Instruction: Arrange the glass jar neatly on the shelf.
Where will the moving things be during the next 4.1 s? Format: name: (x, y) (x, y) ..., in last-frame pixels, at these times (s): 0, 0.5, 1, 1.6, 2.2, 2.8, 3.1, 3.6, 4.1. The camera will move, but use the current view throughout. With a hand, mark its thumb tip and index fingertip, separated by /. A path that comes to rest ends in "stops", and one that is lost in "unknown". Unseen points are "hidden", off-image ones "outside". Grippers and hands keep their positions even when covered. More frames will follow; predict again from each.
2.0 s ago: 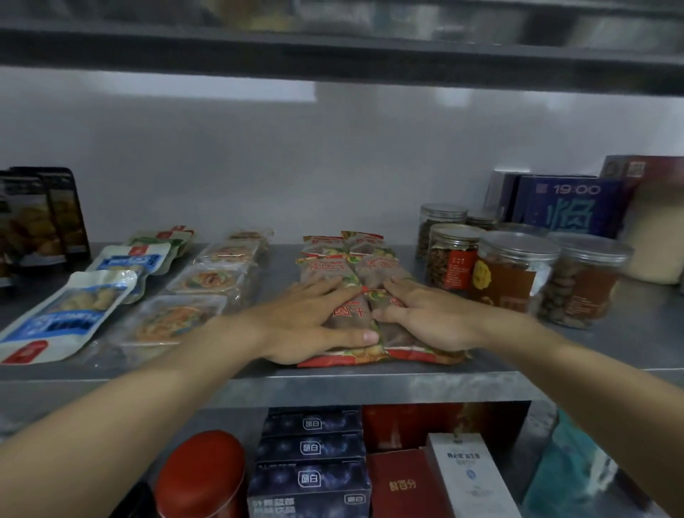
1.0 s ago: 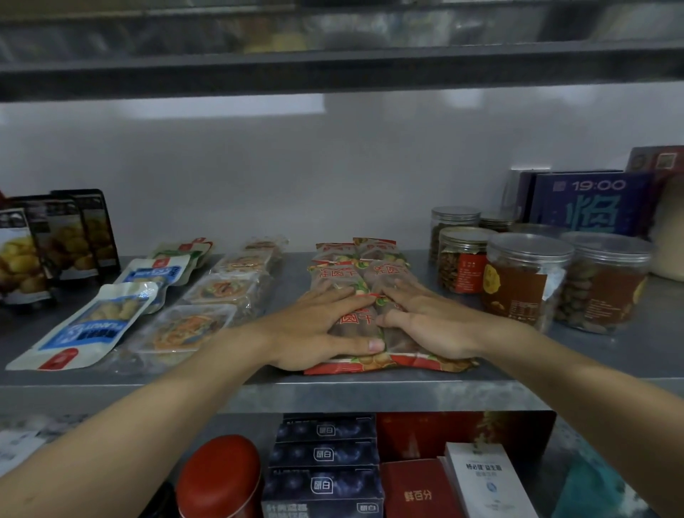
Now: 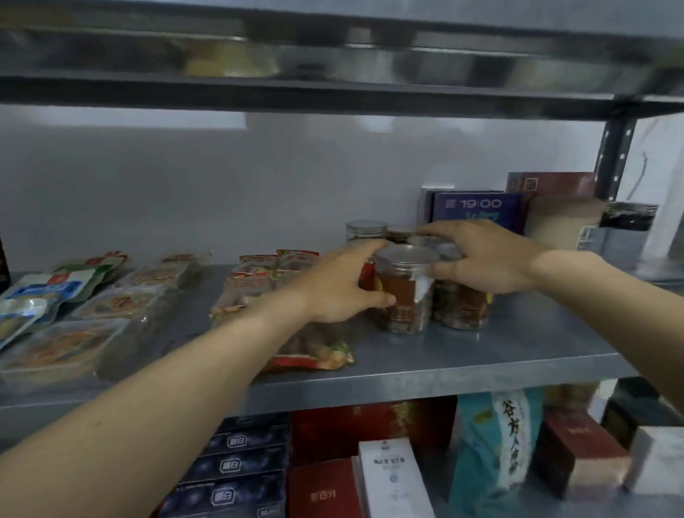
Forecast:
brown-label jar with white sticker: (404, 288) (433, 289) (430, 288) (467, 286) stops
brown-label nut jar: (463, 295) (483, 288) (494, 286) (557, 288) (536, 287) stops
red-label nut jar: (367, 274) (367, 274) (367, 274) (367, 274) (367, 274) (373, 269) (374, 269) (384, 267) (405, 266)
left hand: (397, 294)/(391, 234) (430, 294)/(416, 243) (432, 293)/(418, 244) (475, 296)/(456, 246) (470, 266)/(450, 229) (380, 263)/(370, 231) (384, 268)/(373, 235) (398, 268)/(380, 237) (410, 279)/(396, 238)
right hand: (418, 263)/(409, 222) (454, 285)/(449, 245) (466, 282)/(463, 247) (526, 282)/(526, 248) (505, 250)/(499, 213) (377, 252)/(375, 231) (381, 267)/(373, 238) (408, 276)/(381, 237) (407, 270)/(406, 245)

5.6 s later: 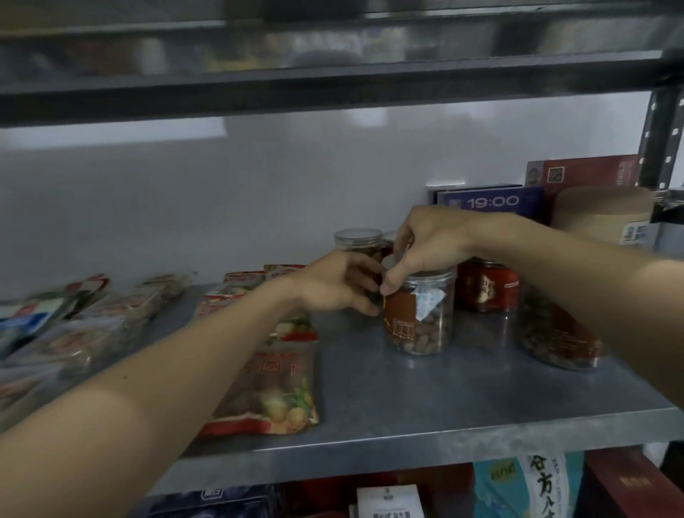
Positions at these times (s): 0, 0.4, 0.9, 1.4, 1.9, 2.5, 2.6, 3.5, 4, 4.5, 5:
brown-label jar with white sticker: (419, 310) (385, 303) (389, 300) (387, 294) (385, 291) (382, 291) (379, 290) (362, 287) (365, 283) stops
brown-label nut jar: (358, 244) (358, 244) (358, 244) (358, 244) (355, 262) (349, 263) (349, 263) (339, 260) (353, 256) (359, 242) (359, 242)
left hand: (372, 314)/(381, 279) (367, 317)/(370, 271) (374, 321)/(376, 261) (337, 261)/(337, 237) (365, 245)/(356, 229) (354, 251)/(353, 229) (358, 249)/(355, 231) (328, 242)/(328, 217) (351, 238)/(352, 230) (348, 268)/(362, 242) (359, 267)/(360, 250)
right hand: (377, 290)/(393, 258) (370, 293)/(349, 255) (369, 292)/(395, 244) (373, 286)/(393, 250) (381, 285)/(394, 258) (382, 288)/(393, 258) (382, 287)/(391, 259) (361, 280)/(371, 249) (363, 280)/(372, 251) (360, 277)/(371, 243) (367, 278)/(377, 238)

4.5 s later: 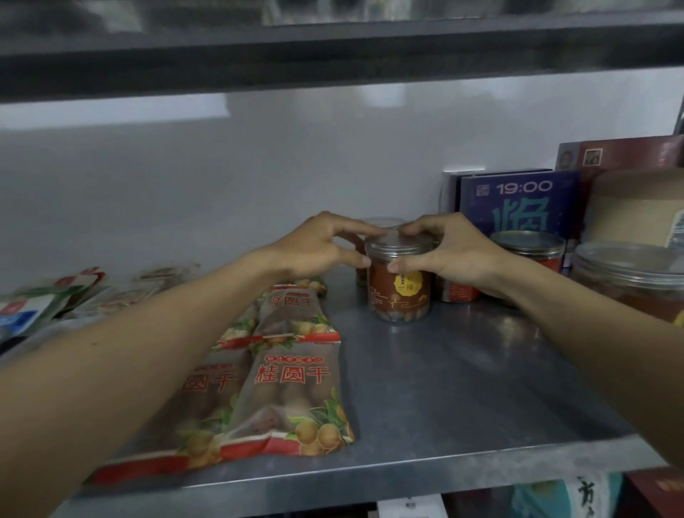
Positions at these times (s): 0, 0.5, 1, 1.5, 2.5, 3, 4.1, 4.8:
brown-label jar with white sticker: (399, 278) (395, 275) (404, 279) (406, 286) (409, 266) (411, 257) stops
brown-label nut jar: (631, 288) (631, 288) (631, 288) (631, 288) (626, 313) (610, 304) (454, 334) (449, 339)
left hand: (372, 260)/(386, 231) (383, 259)/(384, 241) (388, 261)/(390, 246) (390, 267)/(389, 250) (503, 316)/(495, 277) (648, 345)/(586, 277) (454, 344)/(433, 287) (456, 329)/(420, 290)
right hand: (386, 270)/(393, 232) (394, 272)/(400, 228) (406, 268)/(411, 233) (407, 274)/(415, 237) (610, 250)/(650, 187) (682, 275)/(664, 255) (496, 324)/(501, 280) (492, 315)/(474, 284)

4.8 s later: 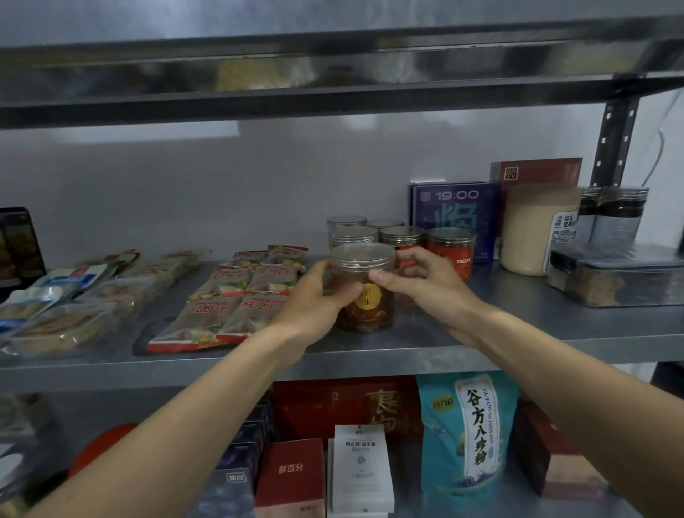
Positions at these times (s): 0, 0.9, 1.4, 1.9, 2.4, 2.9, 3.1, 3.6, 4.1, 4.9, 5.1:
red-label nut jar: (402, 244) (402, 244) (402, 244) (402, 244) (402, 244) (405, 252) (406, 253) (405, 256) (410, 258) (432, 264) (438, 266)
red-label nut jar: (386, 223) (386, 223) (386, 223) hidden hidden hidden hidden (382, 240) (389, 234) (397, 237) (397, 237)
left hand: (361, 277)/(349, 257) (325, 219)/(362, 241) (340, 223)/(339, 225) (419, 223)/(401, 212) (407, 215)/(394, 208) (400, 214)/(389, 208) (400, 219)/(391, 213) (379, 227)/(382, 220) (368, 222)/(387, 221) (374, 215)/(388, 211) (383, 218)/(394, 211)
right hand: (374, 265)/(382, 254) (379, 227)/(349, 245) (379, 226)/(377, 230) (431, 268)/(430, 245) (423, 248)/(424, 224) (396, 241)/(391, 212) (392, 252)/(382, 229) (400, 262)/(390, 235) (408, 264)/(398, 240) (442, 272)/(424, 243) (450, 273)/(429, 243)

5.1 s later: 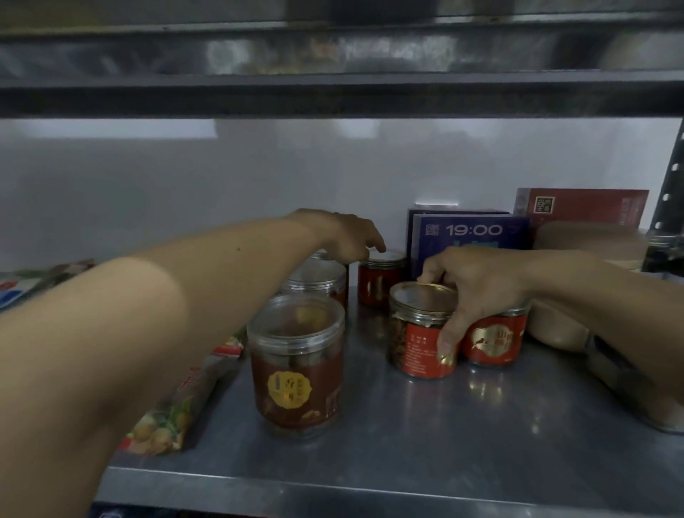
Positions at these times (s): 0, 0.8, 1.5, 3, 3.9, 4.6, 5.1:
red-label nut jar: (424, 331) (423, 331) (395, 319) (400, 320) (387, 318) stops
red-label nut jar: (495, 335) (495, 335) (495, 335) (491, 330) (423, 384) (416, 380) (422, 385)
left hand: (364, 251)/(383, 241) (366, 262)/(387, 255) (393, 267)/(395, 266) (393, 289)/(395, 273) (373, 326)/(381, 296) (363, 355)/(372, 272) (273, 381)/(293, 297)
right hand: (439, 349)/(417, 295) (439, 350)/(416, 292) (380, 328)/(397, 274) (468, 317)/(454, 280) (379, 369)/(392, 304) (387, 354)/(410, 260) (272, 379)/(304, 317)

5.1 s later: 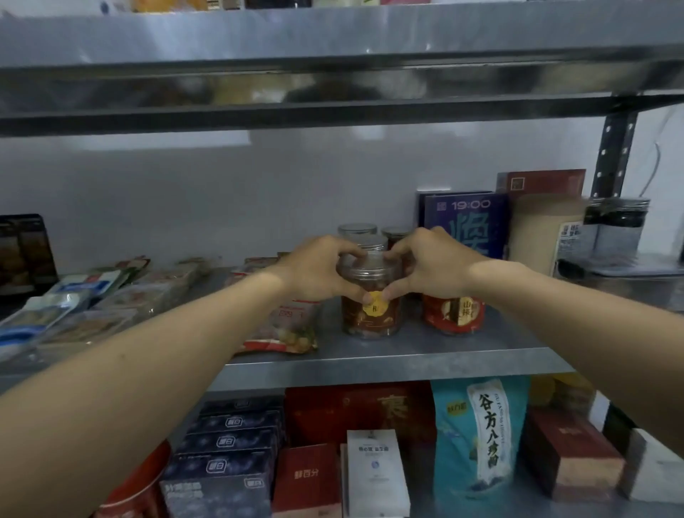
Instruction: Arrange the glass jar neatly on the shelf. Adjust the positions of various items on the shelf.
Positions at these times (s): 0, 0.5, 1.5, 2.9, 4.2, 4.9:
brown-label jar with white sticker: (369, 246) (369, 246) (369, 246) (349, 258) hidden (340, 260)
left hand: (373, 298)/(367, 252) (348, 266)/(341, 232) (332, 220)/(335, 219) (331, 216)/(341, 247) (282, 264)/(292, 255) (254, 299)/(259, 285)
right hand: (375, 295)/(380, 262) (371, 231)/(379, 227) (354, 223)/(366, 213) (344, 240)/(361, 243) (293, 257)/(302, 239) (255, 292)/(273, 278)

